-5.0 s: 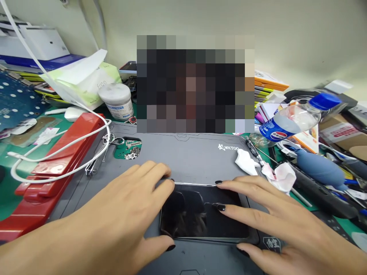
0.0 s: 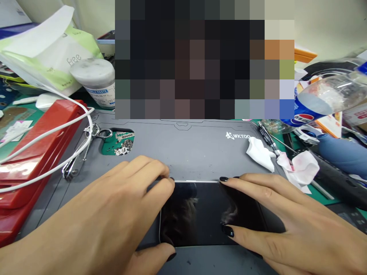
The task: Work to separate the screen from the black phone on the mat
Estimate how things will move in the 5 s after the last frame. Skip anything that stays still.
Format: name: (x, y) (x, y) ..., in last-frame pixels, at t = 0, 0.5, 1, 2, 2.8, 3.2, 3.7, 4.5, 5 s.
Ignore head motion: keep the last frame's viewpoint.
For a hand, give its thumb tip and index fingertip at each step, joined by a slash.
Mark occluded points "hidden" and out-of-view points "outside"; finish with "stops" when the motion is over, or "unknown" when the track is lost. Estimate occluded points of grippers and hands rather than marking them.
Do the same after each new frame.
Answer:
left hand: (150, 218)/(167, 199) (150, 218)/(166, 200) (150, 221)/(161, 210) (146, 225)/(166, 205) (151, 220)/(163, 208) (152, 225)/(169, 199) unknown

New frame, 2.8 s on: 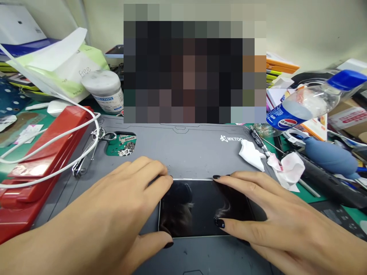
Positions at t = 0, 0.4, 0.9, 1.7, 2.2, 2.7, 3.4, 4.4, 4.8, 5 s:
left hand: (151, 217)/(163, 204) (152, 221)/(167, 197) unknown
right hand: (247, 219)/(214, 229) (241, 216)/(219, 228) (251, 238)/(251, 150) (249, 211)/(238, 186) (254, 220)/(225, 207) (251, 217)/(227, 207) unknown

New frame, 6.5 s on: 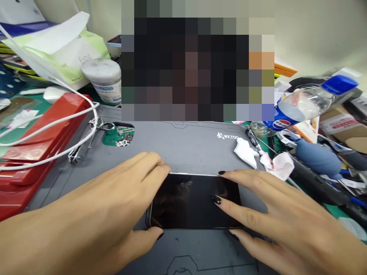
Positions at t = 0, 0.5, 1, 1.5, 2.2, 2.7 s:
left hand: (143, 214)/(164, 199) (146, 215)/(172, 191) (150, 215)/(168, 198) (166, 232)/(172, 206) (146, 215)/(174, 192) (151, 225)/(175, 192)

